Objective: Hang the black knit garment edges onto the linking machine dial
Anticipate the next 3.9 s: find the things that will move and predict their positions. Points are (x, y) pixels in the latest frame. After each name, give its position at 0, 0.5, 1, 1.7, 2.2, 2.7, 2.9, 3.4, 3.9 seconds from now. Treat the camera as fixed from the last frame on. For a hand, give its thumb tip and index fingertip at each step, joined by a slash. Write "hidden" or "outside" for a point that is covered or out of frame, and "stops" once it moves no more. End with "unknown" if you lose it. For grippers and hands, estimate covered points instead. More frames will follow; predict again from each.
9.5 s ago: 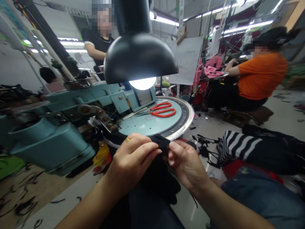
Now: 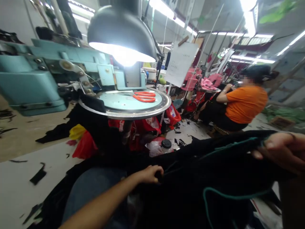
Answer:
black garment bundle with green thread: (214, 181) (235, 189) (171, 184) (190, 191) (177, 192) (179, 191) (184, 187) (194, 197) (161, 184)
left hand: (163, 177)/(163, 168) (171, 183)/(171, 174) (172, 201)/(167, 195) (160, 202)/(160, 202) (166, 177)/(165, 167) (155, 165)/(155, 163) (155, 160)/(154, 157) (162, 190)/(163, 186) (162, 188)/(164, 188)

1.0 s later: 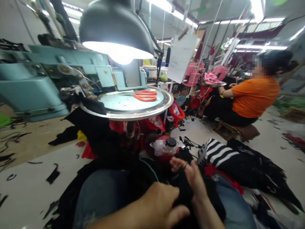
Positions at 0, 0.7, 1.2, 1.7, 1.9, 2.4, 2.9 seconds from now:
black garment bundle with green thread: (176, 181) (196, 188) (182, 189) (185, 188) (190, 184) (200, 194) (166, 181)
left hand: (177, 199)/(172, 192) (167, 198)/(166, 198) (171, 174)/(170, 164) (160, 162)/(160, 160) (159, 157)/(159, 154) (168, 186)/(168, 183) (167, 185)/(169, 185)

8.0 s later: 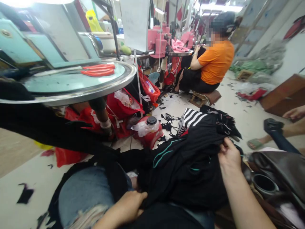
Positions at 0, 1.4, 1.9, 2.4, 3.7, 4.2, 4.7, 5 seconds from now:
black garment bundle with green thread: (186, 169) (180, 164) (173, 166) (170, 171) (156, 171) (183, 188) (230, 217) (216, 179)
left hand: (142, 205)/(142, 197) (162, 141)/(162, 139) (148, 144)/(148, 146) (155, 144)/(152, 131) (101, 204)/(106, 196) (104, 156)/(109, 150) outside (297, 173)/(290, 188)

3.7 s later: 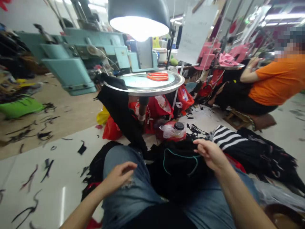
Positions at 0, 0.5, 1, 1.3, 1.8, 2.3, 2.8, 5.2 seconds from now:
black garment bundle with green thread: (181, 169) (210, 194) outside (266, 204) (214, 165) (192, 149) (199, 173) (202, 175)
red-handled scissors: (153, 76) (153, 76) (153, 76) (153, 76) (153, 76) (160, 79) outside (154, 78)
left hand: (134, 172)/(137, 169) (148, 137)/(150, 134) unknown

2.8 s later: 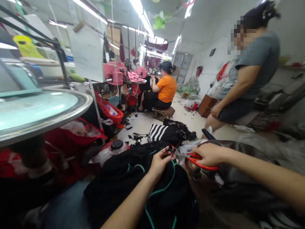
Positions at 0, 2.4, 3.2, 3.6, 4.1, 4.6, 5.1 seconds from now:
black garment bundle with green thread: (145, 188) (151, 184) (153, 187) hidden hidden hidden hidden
red-handled scissors: (196, 160) (32, 113) (32, 113) (32, 113) (32, 113) hidden hidden
left hand: (174, 157)/(169, 148) (189, 208)/(190, 187) unknown
right hand: (193, 167)/(198, 160) (150, 154)/(150, 150) (146, 158)/(144, 153) outside outside outside outside

